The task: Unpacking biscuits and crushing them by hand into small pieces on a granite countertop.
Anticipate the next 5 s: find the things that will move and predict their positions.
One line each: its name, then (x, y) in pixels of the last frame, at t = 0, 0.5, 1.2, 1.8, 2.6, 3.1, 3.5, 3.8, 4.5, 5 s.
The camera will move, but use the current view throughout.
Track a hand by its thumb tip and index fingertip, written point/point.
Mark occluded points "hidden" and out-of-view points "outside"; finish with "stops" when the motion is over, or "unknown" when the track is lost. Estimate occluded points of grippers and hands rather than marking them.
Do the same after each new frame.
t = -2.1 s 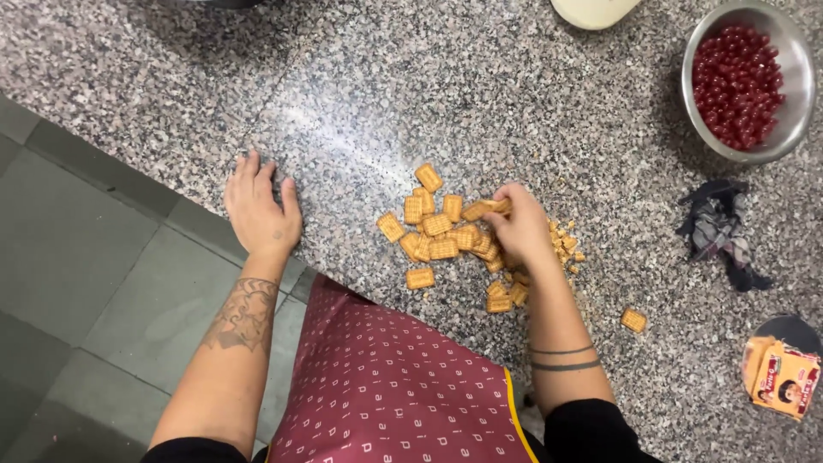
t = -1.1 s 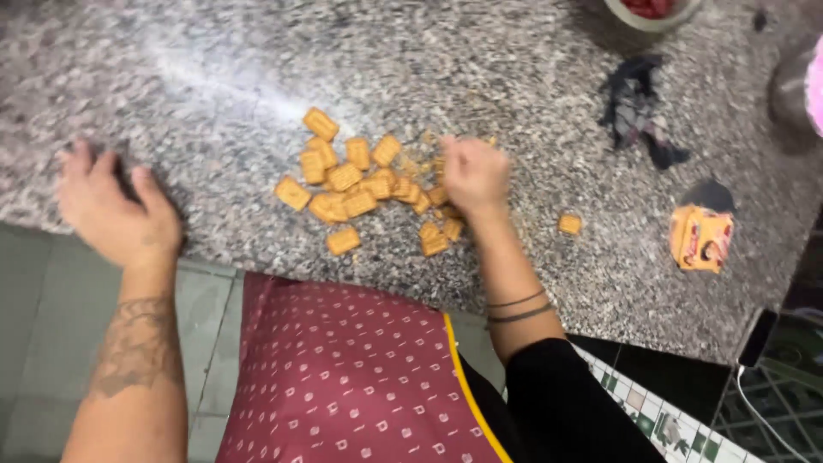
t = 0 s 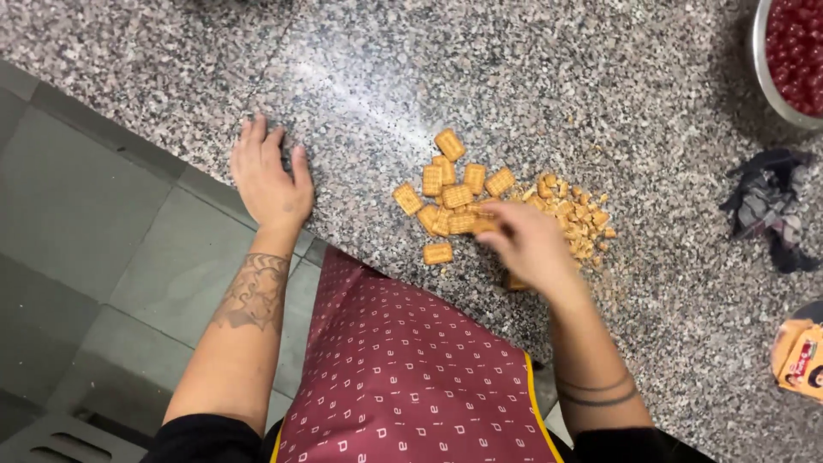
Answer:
small stack of biscuits: (486, 221) (473, 219) (588, 221) hidden hidden hidden hidden hidden hidden hidden
stack of golden biscuits: hidden hidden hidden hidden (450, 142) (430, 178) (405, 206) (401, 206) (434, 266) (565, 231)
right hand: (476, 236)/(479, 210) (462, 234)/(480, 194) (636, 203)/(602, 207) (581, 185)/(586, 214) (450, 146)/(461, 127) (416, 194)/(441, 156) (404, 222)/(401, 190) (405, 219)/(399, 184) (443, 280)/(432, 251) (576, 238)/(564, 205)

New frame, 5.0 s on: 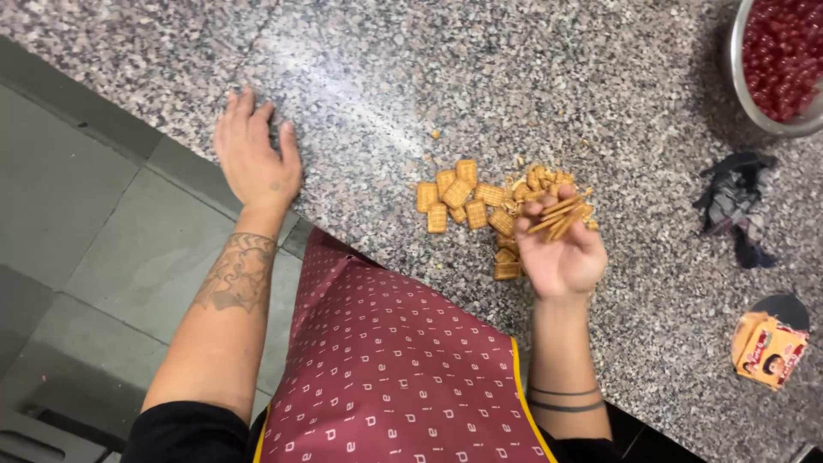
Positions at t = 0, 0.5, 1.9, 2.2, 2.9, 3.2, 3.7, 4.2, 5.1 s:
stack of golden biscuits: (561, 216) (572, 224) (618, 218) (583, 210) hidden hidden hidden hidden hidden
stack of golden biscuits: hidden hidden hidden hidden hidden (504, 266) (462, 186) (457, 205) (417, 205)
right hand: (572, 223)/(560, 190) (608, 202)/(585, 185) (699, 191)/(640, 203) (620, 161)/(594, 199) (531, 240)/(536, 227) (499, 271)/(503, 261) (445, 205)/(475, 146) (443, 219)/(451, 185) (407, 223)/(426, 182)

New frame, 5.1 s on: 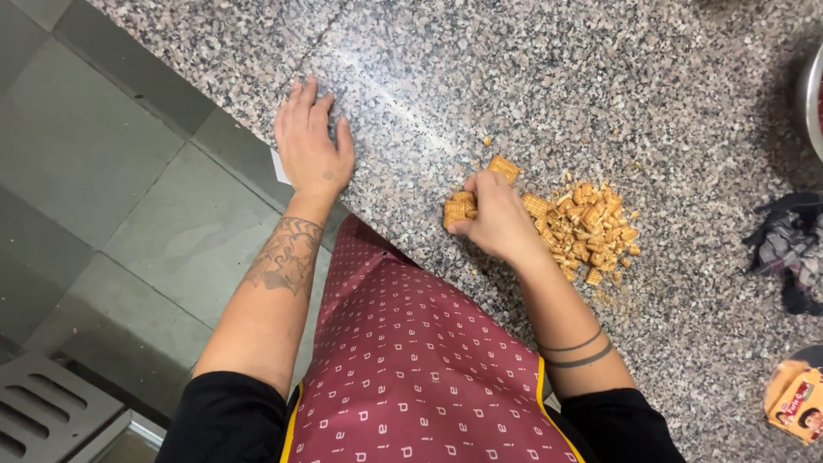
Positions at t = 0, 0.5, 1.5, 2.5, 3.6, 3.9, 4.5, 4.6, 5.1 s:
stack of golden biscuits: (460, 210) (498, 180) (517, 162) (639, 251) hidden hidden hidden hidden hidden
stack of golden biscuits: hidden hidden hidden (522, 197) (520, 189) (510, 191) (535, 255) (538, 258) (544, 264)
right hand: (449, 226)/(472, 188) (489, 200)/(509, 163) (498, 176)/(507, 146) (673, 218)/(658, 247) (511, 207)/(537, 171) (501, 206)/(526, 173) (537, 277)/(543, 237) (538, 277)/(542, 238) (541, 282)/(547, 254)

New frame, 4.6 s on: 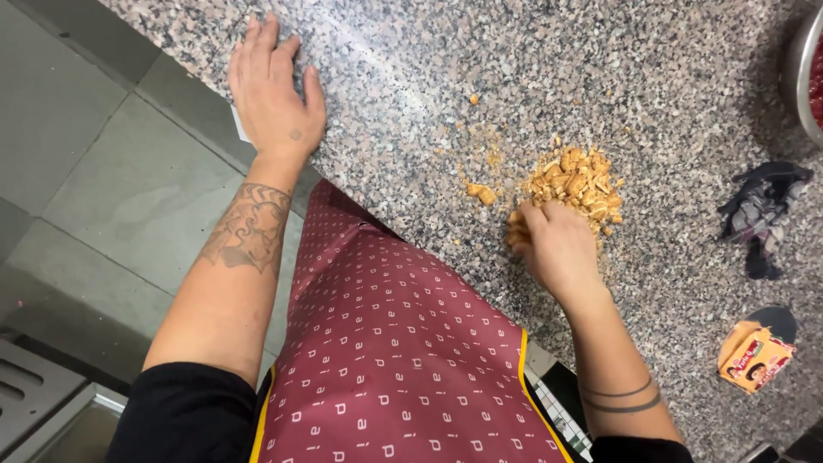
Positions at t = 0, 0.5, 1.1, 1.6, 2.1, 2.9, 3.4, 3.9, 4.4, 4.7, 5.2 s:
stack of golden biscuits: (518, 226) (524, 232) (498, 221) (548, 263) (546, 257) (512, 225) (524, 138) (507, 131) (540, 131) (550, 124) (562, 131)
right hand: (518, 247)/(524, 206) (521, 252)/(528, 223) (484, 233)/(496, 209) (534, 281)/(563, 246) (529, 273)/(565, 246) (497, 242)/(530, 208) (501, 150)/(535, 115) (487, 142)/(518, 117) (570, 100)/(548, 95) (616, 109)/(563, 86) (609, 111)/(592, 90)

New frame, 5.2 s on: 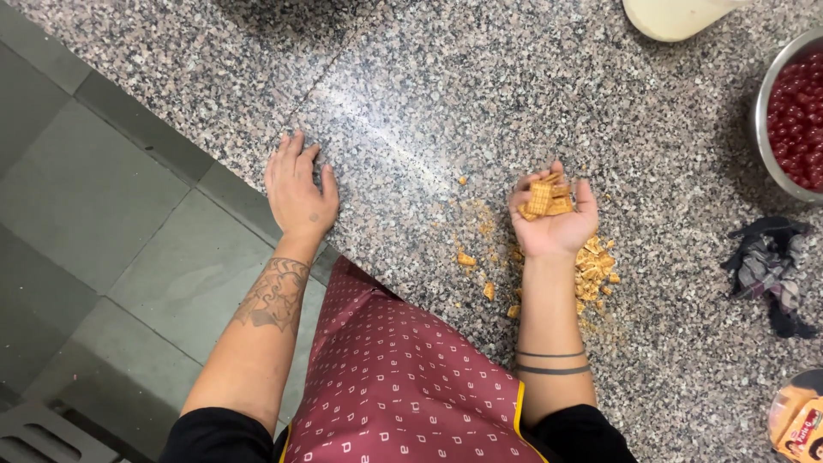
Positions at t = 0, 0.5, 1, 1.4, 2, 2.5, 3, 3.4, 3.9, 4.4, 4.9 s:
stack of golden biscuits: (547, 198) (551, 202) (649, 235) (620, 257) hidden hidden hidden hidden hidden hidden hidden
few broken biscuit pieces: hidden hidden hidden hidden hidden (524, 286) (516, 251) (465, 259) (536, 281) (582, 307) (562, 303)
right hand: (582, 178)/(560, 163) (588, 180)/(569, 172) (678, 207)/(660, 226) (646, 226)/(635, 247) (592, 245)/(591, 249) (525, 291)/(532, 286) (513, 255)/(522, 251) (459, 266)/(466, 251) (532, 292)/(542, 270) (576, 315)/(594, 300) (556, 313)/(569, 310)

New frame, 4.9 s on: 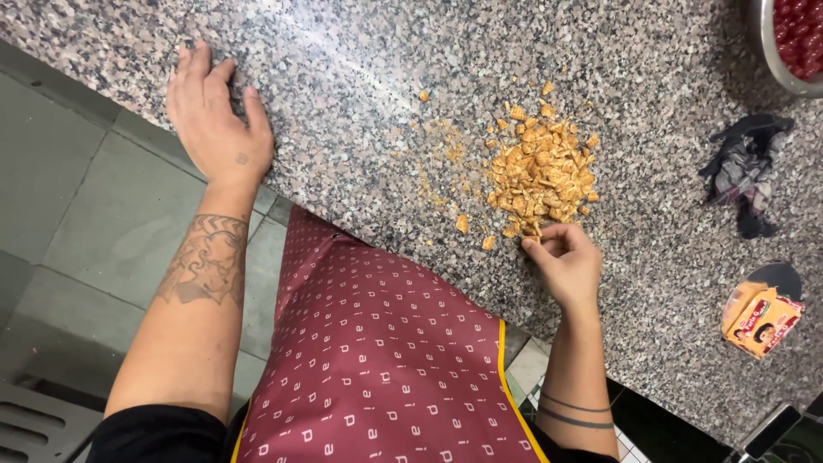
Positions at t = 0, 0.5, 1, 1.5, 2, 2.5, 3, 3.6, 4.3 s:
few broken biscuit pieces: (535, 231) (591, 210) (616, 207) hidden hidden hidden hidden hidden hidden
pile of crushed biscuit pieces: (541, 171) (541, 171) (541, 171) (541, 171) (528, 167) (519, 169) (522, 169) (521, 171) (531, 168)
right hand: (529, 243)/(543, 238) (609, 214)/(597, 196) (650, 186)/(615, 197) (594, 162)/(591, 170) (533, 156)/(535, 149) (550, 148)/(552, 152) (536, 150)/(544, 158) (585, 142)/(567, 160) (501, 212)/(585, 174)

